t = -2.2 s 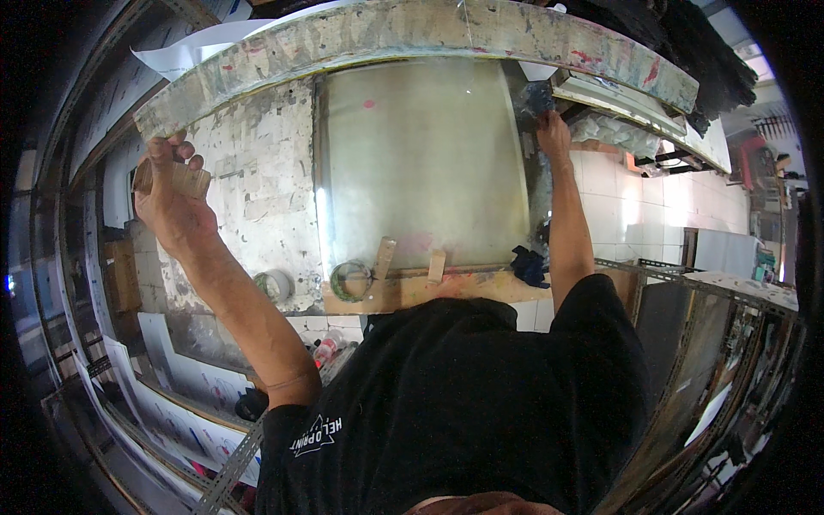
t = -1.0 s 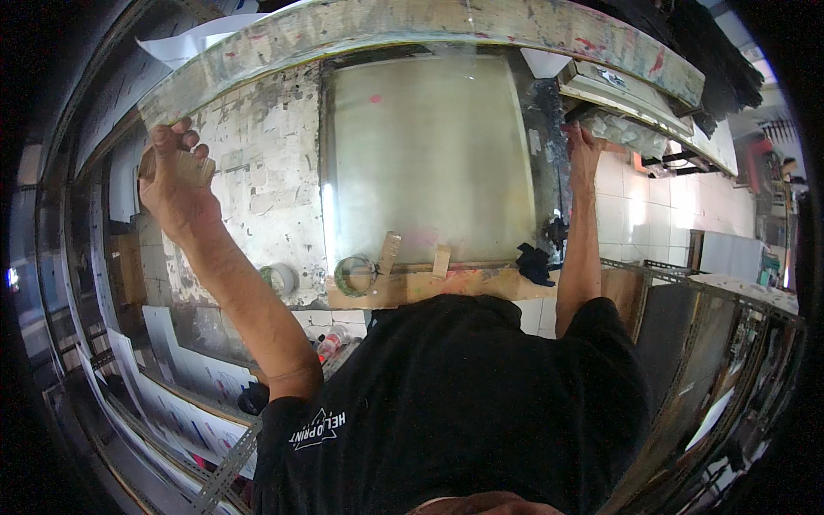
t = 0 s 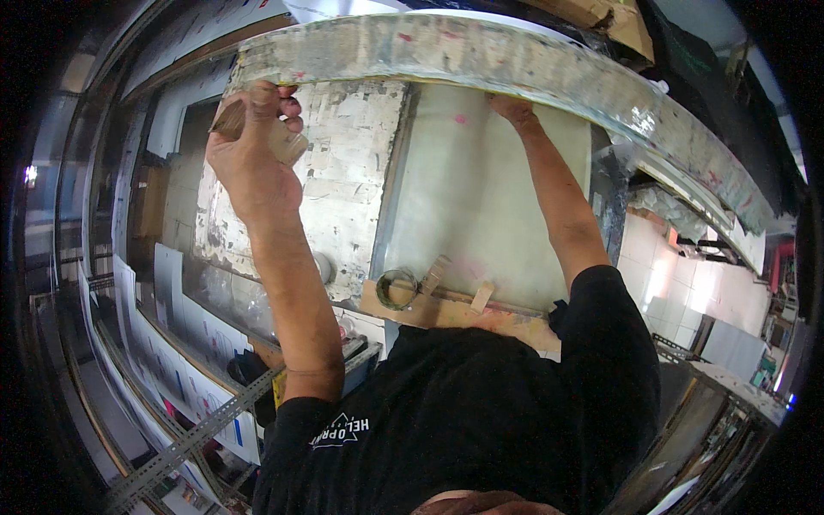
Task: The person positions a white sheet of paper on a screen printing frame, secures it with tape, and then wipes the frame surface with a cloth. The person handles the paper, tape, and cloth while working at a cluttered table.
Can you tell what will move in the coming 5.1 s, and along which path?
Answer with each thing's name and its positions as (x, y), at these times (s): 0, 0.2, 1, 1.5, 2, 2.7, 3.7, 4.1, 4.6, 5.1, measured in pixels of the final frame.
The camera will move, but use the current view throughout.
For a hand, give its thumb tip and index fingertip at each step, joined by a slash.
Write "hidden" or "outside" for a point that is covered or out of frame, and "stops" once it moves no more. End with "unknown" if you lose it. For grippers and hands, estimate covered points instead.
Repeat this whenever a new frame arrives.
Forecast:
ink-stained screen printing frame: (509, 59) (494, 63) (494, 59) (725, 170) (301, 37) (556, 62) (546, 61) (537, 128) (508, 190) (502, 183)
dark navy cloth rag: (558, 317) (558, 317) (558, 317) (558, 317) (554, 306) (439, 119) (430, 188) (549, 336) (558, 371) (475, 377)
stack of tan taped card pieces: (273, 135) (265, 136) (261, 137) (270, 135) (277, 143) (274, 141) (268, 149) (281, 206) (324, 273) (315, 264)
left hand: (262, 85)/(268, 90) (268, 87)/(268, 100) (279, 93)/(276, 106) (249, 82)/(262, 75) (257, 89)/(265, 88) (254, 97)/(272, 94) (272, 91)/(280, 95) (291, 169)/(276, 175) (347, 261)/(327, 260) (344, 254)/(322, 255)
right hand: (489, 82)/(487, 62) (475, 70)/(472, 49) (472, 73)/(470, 53) (568, 238)/(578, 217) (556, 308)/(563, 296) (446, 121)/(452, 116) (430, 178)/(431, 174) (545, 301)/(548, 290) (553, 329)/(575, 317) (491, 286)/(496, 274)

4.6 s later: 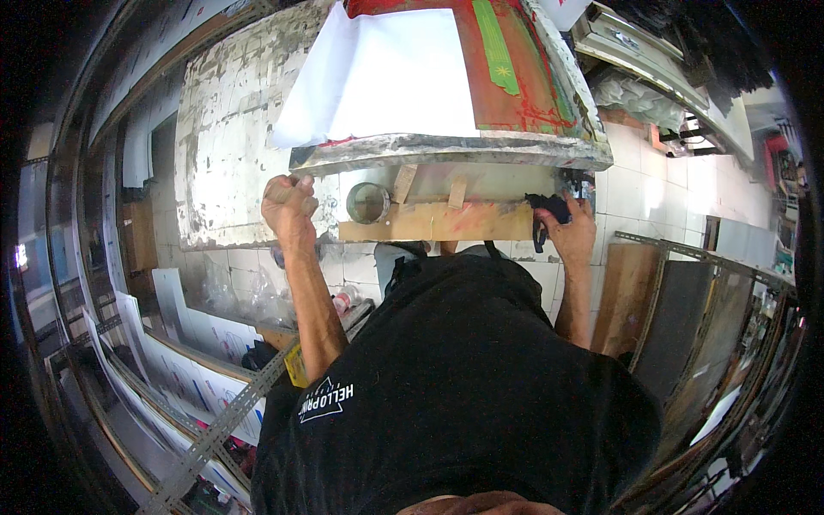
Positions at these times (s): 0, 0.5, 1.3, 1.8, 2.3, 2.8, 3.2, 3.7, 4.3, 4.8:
ink-stained screen printing frame: (451, 80) (443, 71) (442, 81) (442, 86) (445, 101) stops
dark navy cloth rag: (547, 210) (439, 209) stops
crumpled wad of clear tape: hidden hidden hidden hidden (480, 209) (472, 189) (444, 181) (589, 184) (581, 187) (572, 183)
stack of tan taped card pieces: (288, 196) (276, 184) (285, 187) (302, 194) (320, 202) (354, 202) (391, 202) (316, 208) (320, 207) (326, 205)
long tan taped strip: (403, 183) (403, 183) (403, 183) (404, 189) (445, 242) (419, 226) (386, 235) hidden hidden hidden
short tan taped strip: (457, 193) (470, 194) (422, 175) (436, 203) (452, 237) (434, 219) (393, 212) hidden hidden hidden
left hand: (308, 179)/(289, 182) (302, 167)/(281, 173) (307, 170)/(286, 175) (322, 182)/(304, 181) (340, 199)/(327, 194) (387, 183)/(396, 184) (402, 203)/(398, 185) (318, 204)/(309, 194) (321, 203)/(309, 191) (317, 210)/(315, 203)
right hand: (544, 213)/(564, 195) (467, 184)/(469, 172) (431, 174)/(437, 167) (411, 173)/(416, 156) (465, 225)/(468, 219) (450, 204)/(457, 199) (424, 196)/(424, 177) (594, 177)/(584, 159) (584, 206)/(583, 164) (578, 195)/(570, 162)

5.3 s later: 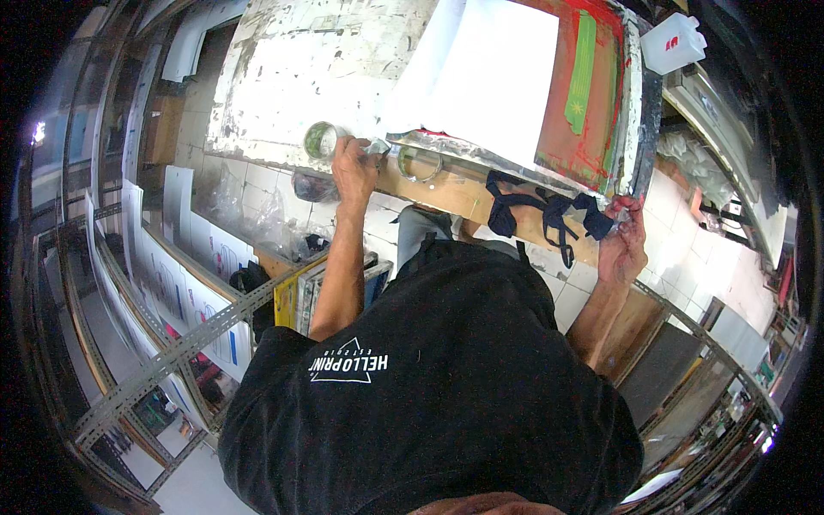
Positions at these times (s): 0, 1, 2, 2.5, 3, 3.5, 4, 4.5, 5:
dark navy cloth rag: (546, 210) (552, 217) (573, 231) (584, 257) (590, 237) (593, 237) (590, 231) (597, 251) (593, 237)
crumpled wad of clear tape: (621, 216) (656, 250) hidden hidden hidden hidden hidden hidden hidden
left hand: (374, 157)/(371, 146) (530, 219)/(543, 207) (570, 238)/(575, 224) (569, 266)/(588, 233) (576, 251)/(590, 226) (577, 236)/(589, 231) (596, 236)/(592, 234) (577, 251)/(593, 244) (578, 270)/(594, 253)
right hand: (624, 232)/(628, 195) (660, 255)/(666, 227) (565, 243)/(584, 228) (582, 270)/(588, 257) (597, 252)/(607, 240) (596, 263)/(618, 251) (585, 263)/(598, 258) (637, 264)/(642, 266) (599, 234)/(605, 240)

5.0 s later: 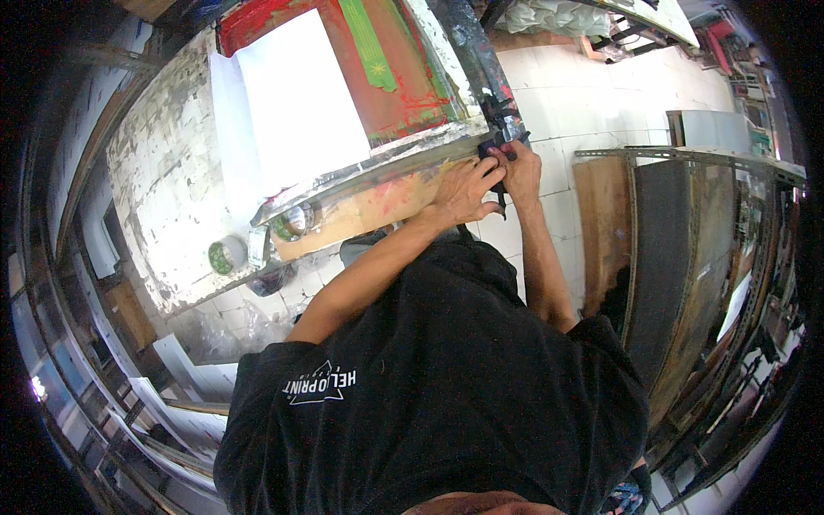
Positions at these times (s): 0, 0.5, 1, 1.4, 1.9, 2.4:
dark navy cloth rag: (493, 157) (495, 160) (494, 159) (497, 152) (511, 134) (511, 134)
crumpled wad of clear tape: hidden hidden (561, 163) (597, 161) (444, 186) (295, 273)
left hand: (496, 198)/(497, 173) (479, 165)/(480, 158) (471, 173)/(474, 162) (473, 180)/(474, 160) (470, 208)/(435, 152) (277, 272)/(288, 254)
right hand: (494, 151)/(506, 151) (507, 144)/(514, 144) (569, 141)/(563, 129) (612, 156)/(608, 126) (491, 219)/(463, 142) (321, 307)/(284, 229)

